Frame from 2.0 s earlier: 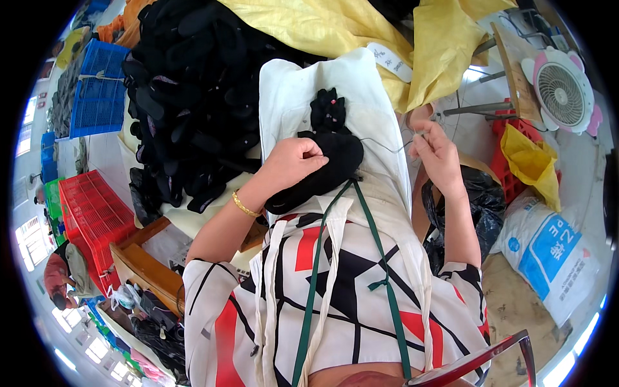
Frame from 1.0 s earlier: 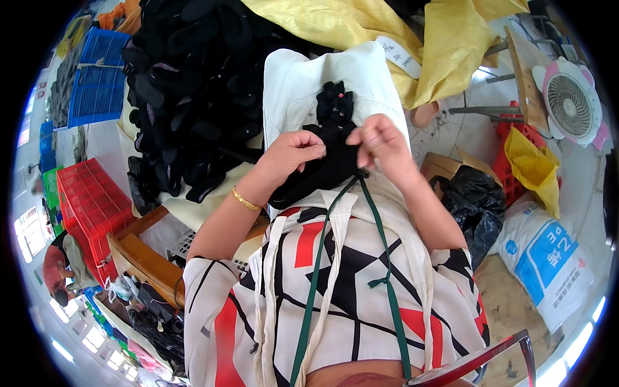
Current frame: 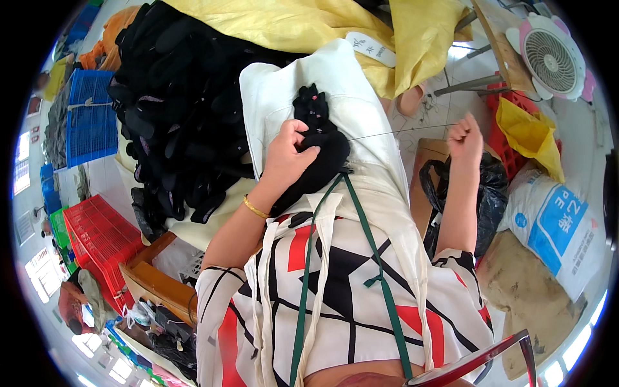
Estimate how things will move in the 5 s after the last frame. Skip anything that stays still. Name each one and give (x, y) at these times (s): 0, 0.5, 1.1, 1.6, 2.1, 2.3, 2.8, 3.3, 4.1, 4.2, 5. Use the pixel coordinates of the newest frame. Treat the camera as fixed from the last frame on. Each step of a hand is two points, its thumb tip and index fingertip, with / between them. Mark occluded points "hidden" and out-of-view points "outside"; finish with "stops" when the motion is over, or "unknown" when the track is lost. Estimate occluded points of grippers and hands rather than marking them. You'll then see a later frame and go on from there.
needle with black thread: (449, 125) (354, 142) (325, 144) (313, 150) (385, 114) (394, 118) (346, 139) (331, 122) (333, 139) (340, 136) (368, 121)
left hand: (316, 149)/(306, 133) (307, 142)/(301, 135) (311, 150)/(313, 155) (309, 150)/(311, 151) (313, 155)/(309, 156) (312, 154)/(308, 155) (312, 150)/(309, 153) (313, 152)/(311, 153) (314, 153)/(310, 156) stops
right hand: (469, 114)/(469, 121) (360, 147)/(359, 138) (335, 148)/(334, 144) (323, 153)/(324, 149) (399, 97)/(396, 102) (408, 104)/(404, 108) (346, 144)/(345, 142) (343, 123)/(337, 119) (341, 146)/(342, 142) (347, 139)/(348, 135) (373, 120)/(375, 116)

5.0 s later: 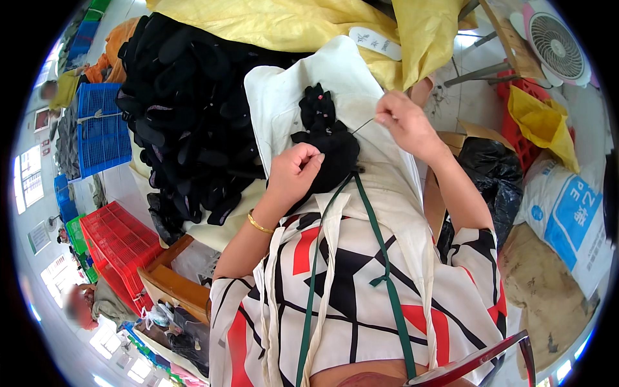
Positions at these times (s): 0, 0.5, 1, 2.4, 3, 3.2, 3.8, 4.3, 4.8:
black fabric shoe: (325, 170) (326, 168) (326, 169) (321, 171) (320, 172) (318, 172) (320, 181) (322, 165) (314, 160)
needle with black thread: (374, 118) (398, 112) (413, 72) (360, 107) (360, 104) (359, 105) (333, 148) (460, 100) hidden
small metal thread snips: (358, 169) (358, 169) (358, 169) (352, 141) (344, 143) (343, 142) (360, 170) stops
left hand: (320, 158)/(317, 159) (321, 152)/(317, 151) (328, 147)/(324, 146) (317, 134)/(316, 138) (319, 136)/(319, 139) (318, 136)/(320, 140) (327, 162)/(322, 163) (319, 170)/(314, 172) (325, 177)/(317, 172)
right hand: (379, 117)/(381, 113) (403, 111)/(411, 109) (429, 76)/(426, 72) (358, 150)/(364, 142) (339, 151)/(352, 143) (337, 150)/(349, 142) (333, 156)/(338, 156) (491, 92)/(487, 96) (353, 132)/(356, 136)

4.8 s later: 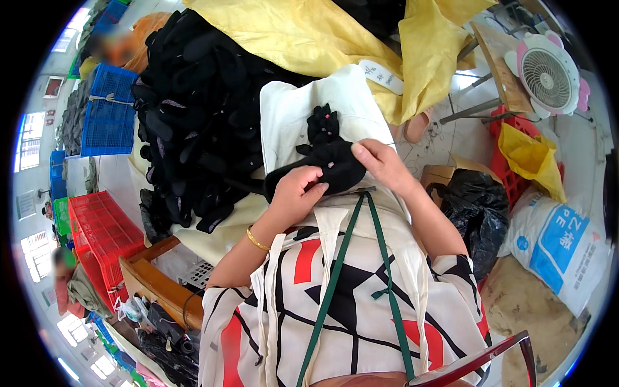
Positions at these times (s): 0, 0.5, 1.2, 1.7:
black fabric shoe: (317, 168) (297, 171) (304, 142) hidden
left hand: (325, 185)/(318, 180) (310, 183)/(311, 172) (306, 155)/(300, 150) (293, 146)/(294, 143)
right hand: (355, 147)/(356, 153) (330, 147)/(337, 159) (337, 132)/(336, 146) (359, 75)/(355, 85)

